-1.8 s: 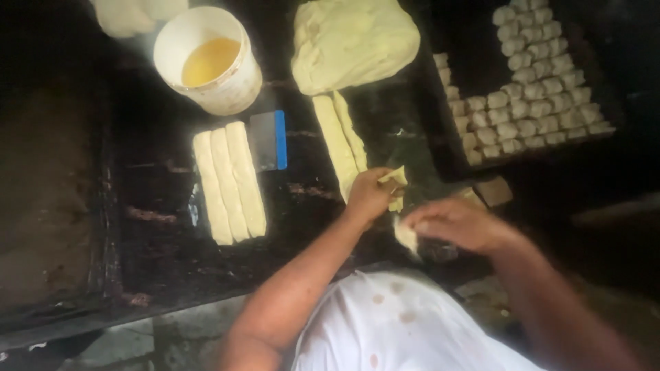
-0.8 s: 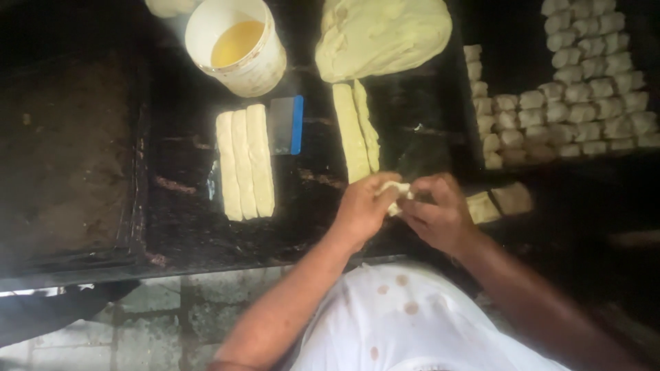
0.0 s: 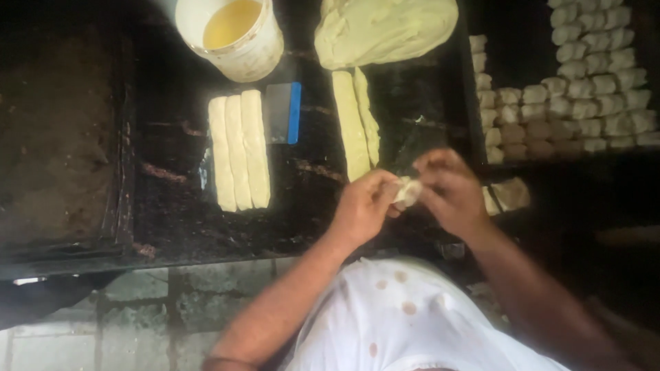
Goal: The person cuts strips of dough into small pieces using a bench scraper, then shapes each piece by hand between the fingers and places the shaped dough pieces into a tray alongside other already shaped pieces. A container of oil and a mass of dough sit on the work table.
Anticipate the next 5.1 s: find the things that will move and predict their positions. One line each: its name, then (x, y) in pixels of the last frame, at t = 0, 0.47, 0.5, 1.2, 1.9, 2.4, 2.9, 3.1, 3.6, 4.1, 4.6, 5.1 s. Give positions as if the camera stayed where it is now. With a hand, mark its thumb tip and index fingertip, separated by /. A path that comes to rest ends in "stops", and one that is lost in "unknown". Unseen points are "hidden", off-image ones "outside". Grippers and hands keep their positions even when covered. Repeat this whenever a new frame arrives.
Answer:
small dough piece: (406, 192) (408, 196) (408, 198) (388, 189) (398, 192) (384, 181) (380, 179) (388, 175) (400, 192) outside (490, 17) (474, 28)
left hand: (395, 186)/(398, 185) (396, 202)/(386, 206) (394, 201)/(385, 205) (375, 200)/(363, 204) (401, 209)/(404, 198) (386, 183)/(389, 183) (381, 179)/(383, 170) (388, 180)/(396, 177) (399, 196)/(396, 202) (366, 188)/(369, 169) (316, 216)/(320, 208) (327, 226)/(330, 217)
right hand: (415, 190)/(416, 183) (427, 193)/(429, 185) (428, 195)/(430, 188) (422, 172)/(420, 152) (399, 186)/(403, 178) (395, 204)/(395, 200) (407, 203)/(403, 169) (403, 202)/(396, 183) (402, 188)/(393, 169) outside (489, 17)/(493, 11) (476, 22)/(478, 13)

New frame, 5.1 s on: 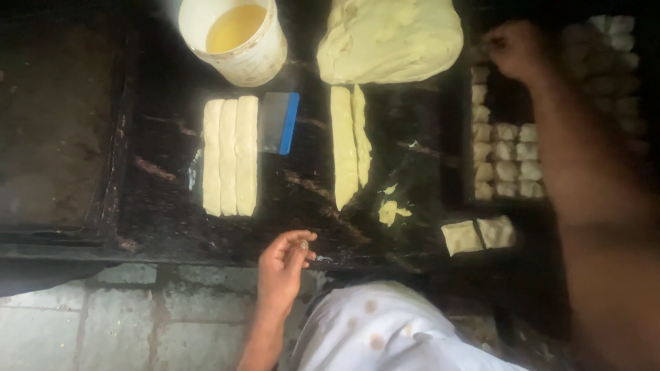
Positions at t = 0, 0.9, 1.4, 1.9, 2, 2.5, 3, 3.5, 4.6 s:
small dough piece: (481, 52) (467, 60) stops
small dough piece: (462, 237) (447, 241) (363, 232) (350, 234) (349, 231) (381, 224) (357, 221) (368, 221) (403, 227)
left hand: (305, 243)/(309, 234) (301, 199)/(310, 195) (370, 250)/(384, 234) (357, 221)/(365, 214) (350, 218)/(349, 209) (366, 227)/(361, 223) (347, 220)/(338, 221) (364, 227)/(371, 214) (322, 220)/(322, 201)
right hand: (481, 47)/(485, 38) (461, 241)/(461, 225) (384, 242)/(383, 217) (361, 242)/(357, 230) (367, 242)/(363, 231) (403, 231)/(405, 220) (389, 209)/(389, 182) (373, 236)/(372, 226) (414, 221)/(417, 207)

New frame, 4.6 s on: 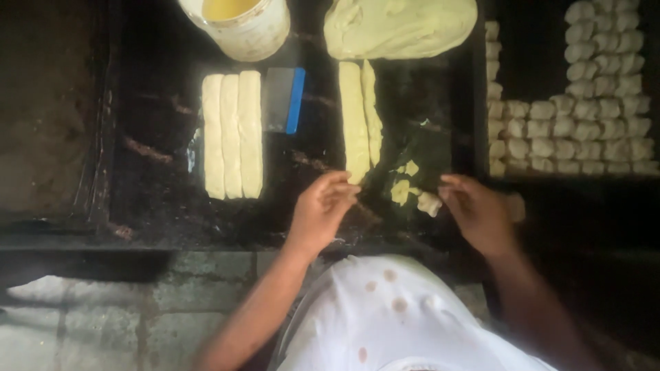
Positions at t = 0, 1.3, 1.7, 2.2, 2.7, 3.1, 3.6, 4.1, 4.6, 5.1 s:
small dough piece: (429, 204) outside (501, 7) hidden hidden hidden hidden hidden hidden hidden
small dough piece: (515, 207) (515, 207) (515, 207) (493, 209) (388, 204) (366, 192) (382, 191) (349, 191) (378, 191) (382, 192)
left hand: (350, 196)/(349, 177) (315, 220)/(314, 208) (322, 212)/(323, 205) (358, 207)/(359, 199) (389, 214)/(394, 203) (359, 194)/(374, 188) (384, 205)/(374, 197) (342, 194)/(329, 201) (377, 209)/(369, 174) (380, 192)/(381, 181)
right hand: (441, 198)/(443, 184) outside (564, 8)/(564, 6) (505, 217)/(517, 200) (394, 202)/(393, 183) (371, 219)/(375, 192) (383, 196)/(378, 183) (425, 168)/(428, 154) (386, 183)/(385, 173) (399, 207)/(398, 198)

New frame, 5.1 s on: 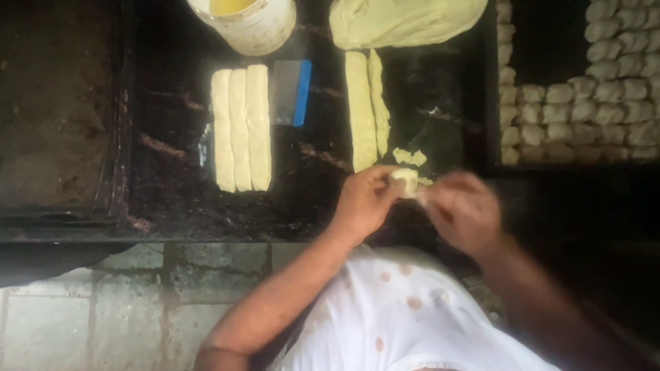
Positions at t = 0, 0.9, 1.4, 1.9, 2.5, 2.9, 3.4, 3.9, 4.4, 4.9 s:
long dough strip: (259, 127) (259, 127) (259, 127) (259, 127) (259, 127) (280, 113) (294, 183) (351, 199) (416, 190) (428, 187)
small dough piece: (405, 182) (478, 151) (536, 68) (529, 59) (531, 44) stops
left hand: (402, 182)/(402, 171) (365, 196)/(367, 180) (344, 197)/(346, 187) (329, 204)/(330, 194) (311, 203)/(310, 194) (291, 195)/(294, 185) (317, 197)/(314, 182) (296, 204)/(295, 208) (368, 186)/(363, 204) (375, 197)/(375, 201)
right hand: (422, 197)/(423, 188) (479, 165)/(493, 152) (558, 66)/(554, 40) (536, 50)/(538, 41) (358, 51)/(353, 38) (312, 60)/(312, 36) (394, 187)/(397, 148) (460, 193)/(465, 183) (542, 186)/(551, 169) (466, 203)/(475, 177)

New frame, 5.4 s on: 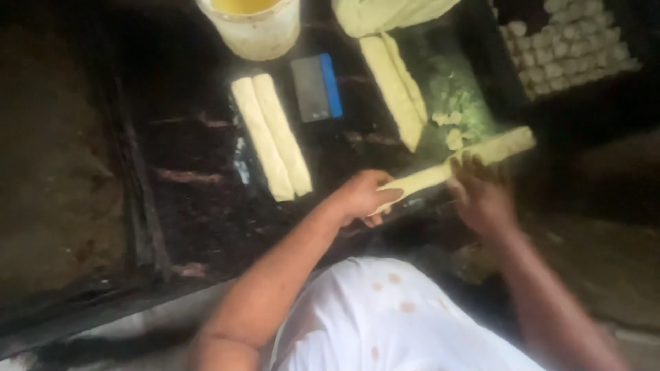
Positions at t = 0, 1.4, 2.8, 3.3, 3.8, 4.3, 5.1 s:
bench scraper with blue handle: (317, 88) (317, 88) (373, 125) (367, 182) (412, 159) (464, 144) (476, 133)
long dough strip: (449, 170) (443, 165) (385, 168) (385, 168) (385, 168) hidden hidden
left hand: (401, 192)/(399, 190) (380, 191)/(374, 183) (206, 66)/(183, 52) (328, 164)/(319, 156) (324, 211)/(317, 205) (307, 217)/(299, 209) (306, 215)/(293, 202)
right hand: (449, 180)/(454, 157) (395, 221)/(396, 185) (399, 133)/(401, 103) (388, 180)/(400, 165) (431, 159)/(439, 139) (476, 145)/(480, 130) (464, 120)/(471, 109)

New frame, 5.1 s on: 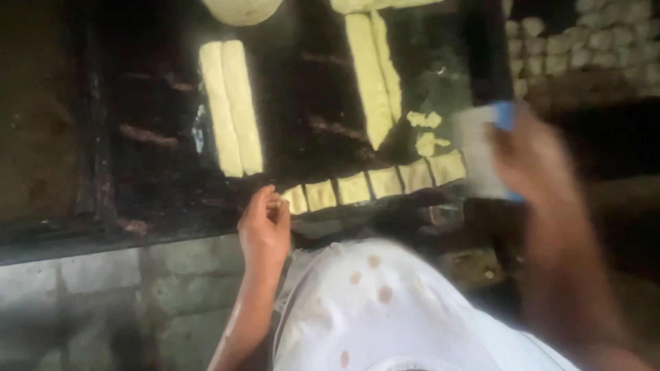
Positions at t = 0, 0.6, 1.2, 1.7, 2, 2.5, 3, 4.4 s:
bench scraper with blue handle: (485, 150) (287, 123) stops
small dough piece: (294, 200) (338, 188) (332, 171) (362, 160) (364, 161) (386, 162) (391, 157) (518, 44)
left hand: (285, 203)/(274, 188) (325, 195)/(319, 179) (328, 176)/(334, 170) (362, 169)/(370, 151) (364, 170)/(372, 166) (363, 164)/(366, 163) (384, 173)/(392, 162) (344, 177)/(345, 170)
right hand: (479, 133)/(491, 121) (348, 197)/(345, 191) (436, 118)/(437, 110) (371, 157)/(374, 148) (373, 163)/(381, 154) (387, 151)/(385, 146) (385, 159)/(384, 150) (545, 37)/(537, 26)

